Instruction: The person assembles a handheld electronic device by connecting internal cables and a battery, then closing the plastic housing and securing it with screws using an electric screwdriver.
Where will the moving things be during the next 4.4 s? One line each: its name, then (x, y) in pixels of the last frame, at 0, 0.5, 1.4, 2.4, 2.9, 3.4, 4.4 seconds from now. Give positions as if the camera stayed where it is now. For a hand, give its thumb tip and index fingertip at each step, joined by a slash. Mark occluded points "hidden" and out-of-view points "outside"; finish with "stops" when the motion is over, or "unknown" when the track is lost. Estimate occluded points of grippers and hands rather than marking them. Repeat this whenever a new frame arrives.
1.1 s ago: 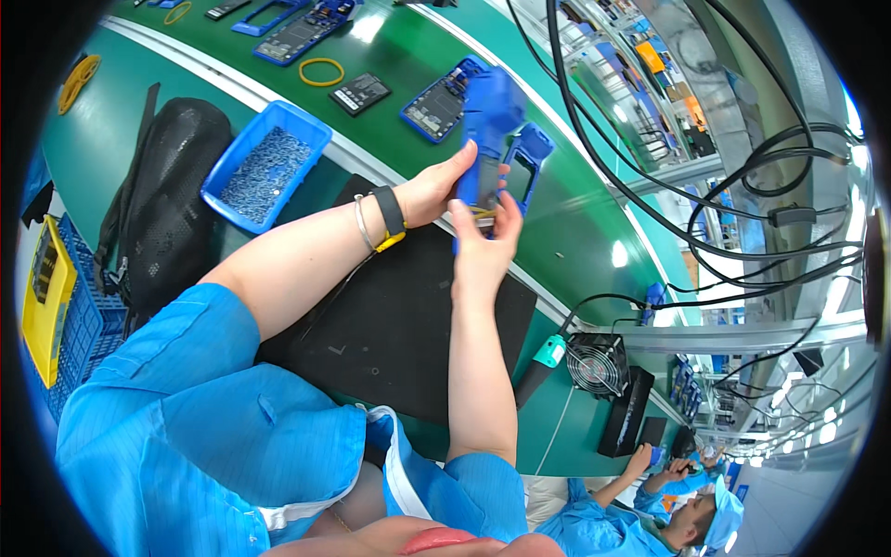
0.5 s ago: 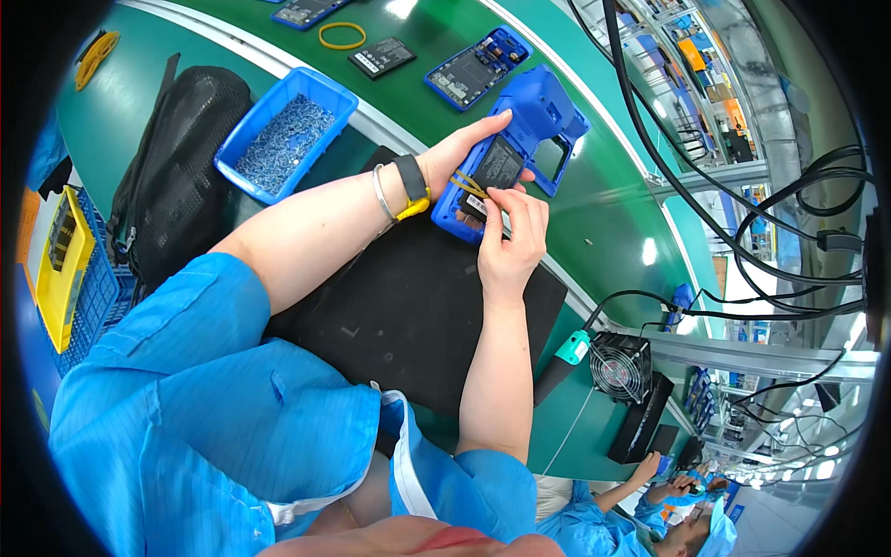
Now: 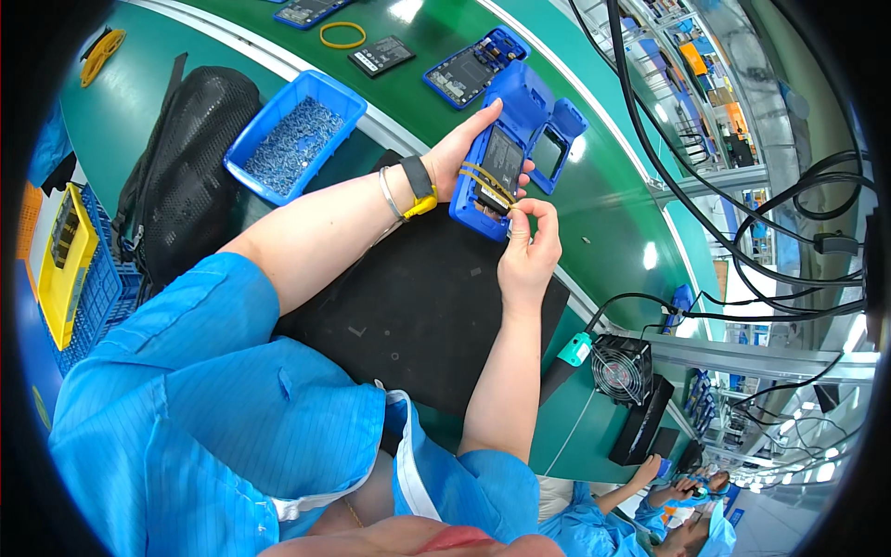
blue handheld terminal: (501, 150) (475, 111) (504, 150) (501, 166) (505, 197) (508, 191) (512, 167)
yellow rubber band: (489, 184) (482, 193) (594, 217) (543, 201) hidden hidden hidden
flat black battery: (498, 170) (490, 140) (499, 175) (499, 180) (521, 214) (503, 215) (581, 221)
left hand: (494, 101)/(532, 147) (464, 78)/(504, 124) (497, 101)/(539, 152) (504, 122)/(530, 165) (528, 160)/(538, 203) (531, 166)/(535, 202) (524, 142)/(541, 169)
right hand: (515, 211)/(519, 213) (466, 226)/(484, 246) (593, 224)/(591, 220) (477, 219)/(503, 184) (576, 216)/(555, 221) (491, 215)/(533, 192) (584, 227)/(591, 227)

